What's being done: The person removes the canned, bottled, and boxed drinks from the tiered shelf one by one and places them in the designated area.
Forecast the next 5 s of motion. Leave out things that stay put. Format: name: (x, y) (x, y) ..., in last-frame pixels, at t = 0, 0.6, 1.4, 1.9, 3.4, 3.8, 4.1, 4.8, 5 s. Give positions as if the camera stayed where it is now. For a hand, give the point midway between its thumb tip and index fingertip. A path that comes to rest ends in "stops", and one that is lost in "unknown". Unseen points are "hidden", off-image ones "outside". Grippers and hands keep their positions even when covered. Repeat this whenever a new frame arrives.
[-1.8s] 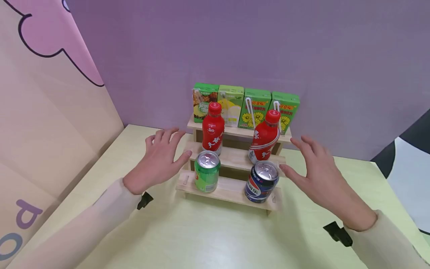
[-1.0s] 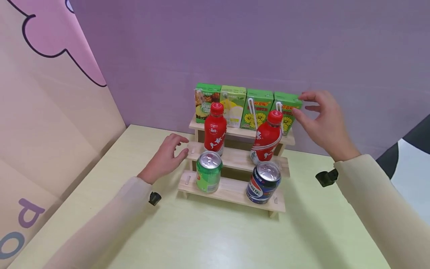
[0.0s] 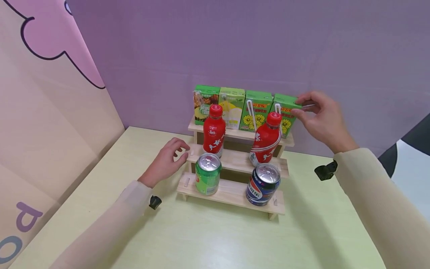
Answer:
green chrysanthemum tea carton: (286, 114) (321, 116) (303, 158) (298, 162) stops
green chrysanthemum tea carton: (256, 111) (256, 111) (256, 111) (256, 111) (256, 111) (256, 111) (255, 111) (275, 104) (292, 105)
right hand: (299, 109) (343, 113) (319, 154) (312, 158) (287, 105) (273, 103) (272, 103) (295, 100) (314, 101)

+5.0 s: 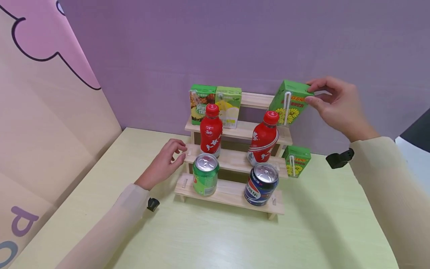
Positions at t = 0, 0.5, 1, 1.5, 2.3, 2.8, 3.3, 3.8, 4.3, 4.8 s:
green chrysanthemum tea carton: (290, 103) (330, 116) (342, 146) (326, 164) (317, 165) stops
right hand: (312, 99) (355, 113) (363, 142) (343, 159) (333, 161) (335, 158) (330, 146) (296, 119) (263, 97) (246, 97)

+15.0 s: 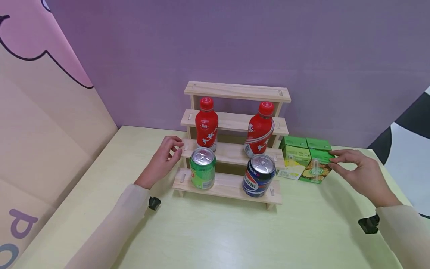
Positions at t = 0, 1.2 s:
green mixed-fruit drink carton: (317, 167) (327, 158)
right hand: (333, 163) (269, 122)

